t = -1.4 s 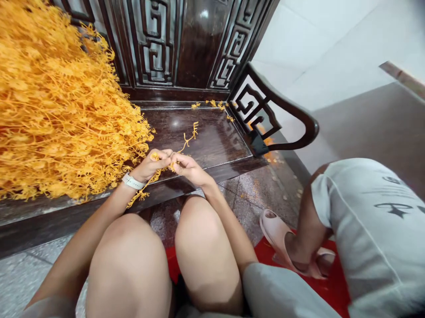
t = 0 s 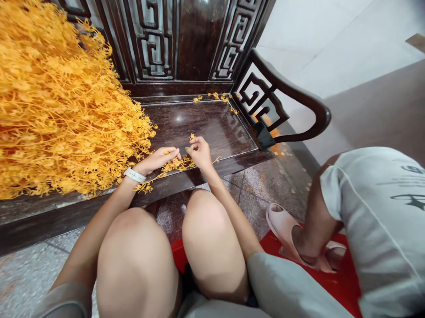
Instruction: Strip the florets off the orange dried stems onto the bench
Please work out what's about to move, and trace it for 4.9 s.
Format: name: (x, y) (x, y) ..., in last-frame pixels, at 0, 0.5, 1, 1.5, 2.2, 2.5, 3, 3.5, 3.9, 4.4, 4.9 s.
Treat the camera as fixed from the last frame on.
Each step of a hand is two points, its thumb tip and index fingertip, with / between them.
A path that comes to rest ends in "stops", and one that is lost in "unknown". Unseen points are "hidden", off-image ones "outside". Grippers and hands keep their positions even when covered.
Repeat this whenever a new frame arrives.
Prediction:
orange branched stem with florets: (175, 163) (175, 162) (175, 162) (175, 162) (178, 161) (178, 166) (179, 167) (185, 168) (183, 165) (178, 165) (174, 168)
small orange floret: hidden hidden hidden (177, 145) (188, 142) (187, 142) (190, 146) (191, 148) (191, 103) stops
left hand: (182, 150)/(180, 160) (179, 146)/(177, 155) (177, 142)/(175, 144) (178, 145)/(175, 142) (186, 154)/(184, 157) (188, 159)/(185, 164) (187, 158)/(184, 162) (187, 170)/(181, 173) (187, 162)/(180, 165) (184, 155)/(174, 160) (183, 159)/(168, 164)
right hand: (186, 146)/(189, 141) (189, 146)/(194, 135) (172, 157)/(174, 160) (174, 151)/(174, 154) (184, 142)/(187, 146) (186, 141)/(187, 144) (189, 144)/(191, 144) (189, 150)/(197, 142) (188, 147)/(191, 143) (178, 148)/(179, 150) (177, 151)/(181, 152)

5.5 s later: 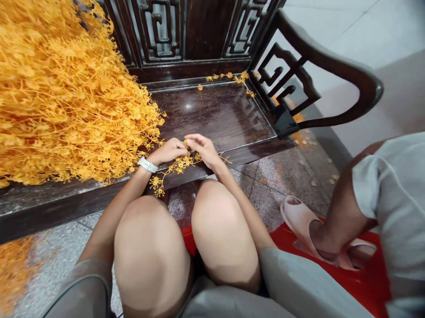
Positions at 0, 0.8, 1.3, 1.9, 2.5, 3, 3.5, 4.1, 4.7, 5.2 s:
orange branched stem with florets: (185, 162) (188, 160) (181, 166) (185, 157) (198, 142) (191, 143) (190, 146) (192, 148) stops
small orange floret: (186, 143) (180, 132) (180, 134) (182, 139) hidden hidden hidden hidden hidden hidden
left hand: (190, 153)/(176, 155) (192, 155)/(176, 158) (190, 163)/(176, 167) (192, 144)/(181, 151) (191, 143)/(188, 129) (195, 142)/(194, 131) (189, 139)/(190, 136) (194, 146)/(189, 150) (192, 149)/(186, 152) (192, 149)/(187, 150)
right hand: (188, 140)/(187, 139) (204, 131)/(208, 130) (179, 143)/(180, 138) (190, 133)/(187, 136) (203, 128)/(205, 129) (187, 143)/(197, 141) (196, 132)/(198, 135) (204, 127)/(207, 131) (212, 133)/(218, 128) unknown

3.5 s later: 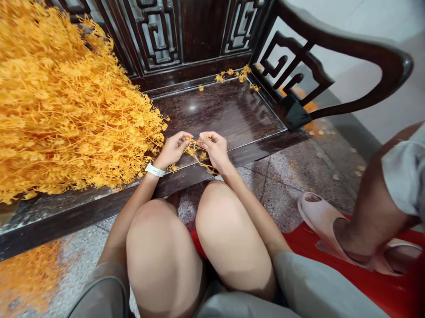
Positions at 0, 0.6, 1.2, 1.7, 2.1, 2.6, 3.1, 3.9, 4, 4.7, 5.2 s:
left hand: (192, 141)/(193, 139) (198, 148)/(193, 153) (196, 151)/(190, 154) (196, 151)/(191, 152) (197, 150)/(196, 139) (197, 151)/(195, 155) (195, 150)/(193, 153) (193, 152)/(191, 155) (194, 151)/(192, 153) (193, 144)/(192, 145) (165, 122)/(178, 124)
right hand: (198, 134)/(201, 137) (206, 129)/(210, 132) (215, 133)/(221, 128) unknown

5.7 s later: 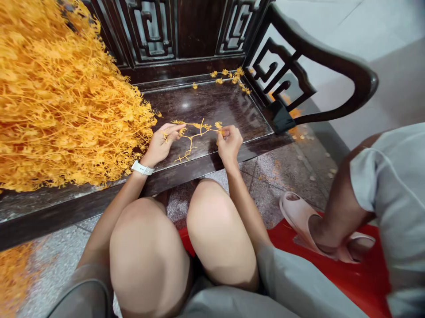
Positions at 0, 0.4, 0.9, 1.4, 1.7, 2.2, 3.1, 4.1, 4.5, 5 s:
orange branched stem with florets: (193, 135) (184, 136) (184, 144) (184, 142) (181, 146) (184, 143) (181, 140) (179, 137) (186, 139) (186, 140)
small orange floret: hidden hidden hidden hidden (212, 125) (218, 140) (210, 131) hidden hidden hidden
left hand: (178, 132)/(185, 127) (186, 139)/(187, 130) (190, 148)/(190, 146) (189, 146)/(192, 136) (186, 147)/(190, 143) (182, 140)/(184, 136) (177, 132)/(177, 131) (168, 128)/(169, 125) (190, 144)/(187, 139) (187, 144)/(184, 145)
right hand: (219, 131)/(220, 132) (186, 145)/(188, 129) (210, 123)/(206, 132) (185, 142)/(189, 149) (211, 124)/(203, 133) (216, 139)/(219, 138) (203, 151)/(225, 128) (183, 145)/(186, 138) (194, 131)/(195, 133) (201, 129)/(204, 132)

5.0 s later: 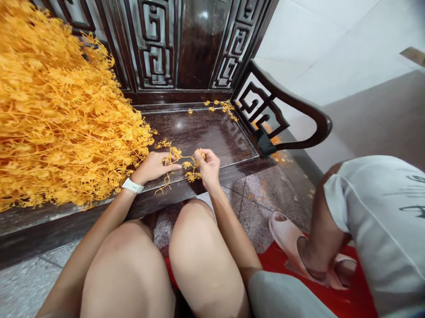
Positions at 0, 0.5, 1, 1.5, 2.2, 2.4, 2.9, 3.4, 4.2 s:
orange branched stem with florets: (179, 159) (183, 158) (180, 160) (170, 156) (171, 157) (172, 155) (171, 155) (170, 155) (171, 160)
small orange floret: hidden hidden hidden (212, 148) (207, 154) (207, 154) (203, 152) hidden hidden
left hand: (181, 163)/(177, 163) (182, 165)/(178, 170) (178, 167)/(179, 168) (165, 161)/(162, 165) (166, 159)/(158, 166) (166, 160)/(159, 167) (166, 160)/(159, 167) (164, 158)/(160, 163) (166, 159)/(167, 158)
right hand: (195, 150)/(197, 152) (203, 147)/(204, 150) (204, 145)/(204, 150) (211, 144)/(213, 147) (199, 149)/(204, 147) (204, 155)/(205, 146) (200, 162)/(213, 142) (185, 162)/(192, 146) (188, 155)/(187, 153)

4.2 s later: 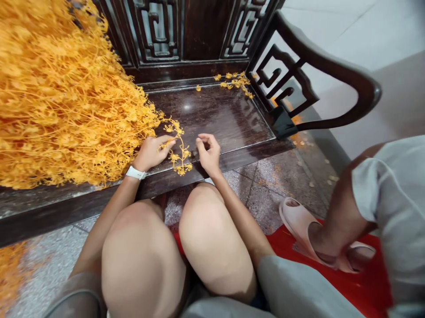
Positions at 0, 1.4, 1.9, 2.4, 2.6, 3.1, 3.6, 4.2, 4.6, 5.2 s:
orange branched stem with florets: (179, 144) (177, 146) (177, 144) (180, 146) (181, 146) (183, 152) (185, 149) (178, 149) (167, 136) (167, 137)
small orange floret: hidden hidden hidden hidden hidden hidden hidden (216, 134) (208, 130) (207, 135)
left hand: (174, 143)/(175, 142) (175, 145)/(163, 155) (174, 142)/(166, 151) (176, 146)/(177, 146) (177, 148)/(180, 147) (181, 153)/(184, 153) (186, 152)/(180, 157) (180, 152)/(167, 158) (171, 137)/(164, 146) (173, 137)/(165, 146)
right hand: (196, 138)/(195, 137) (210, 130)/(209, 130) (190, 137)/(201, 124) (193, 135)/(191, 138) (191, 136)/(189, 140) (183, 142)/(188, 142) (196, 133)/(198, 138) (220, 126)/(213, 137) (207, 128)/(206, 133) (208, 130)/(210, 141)

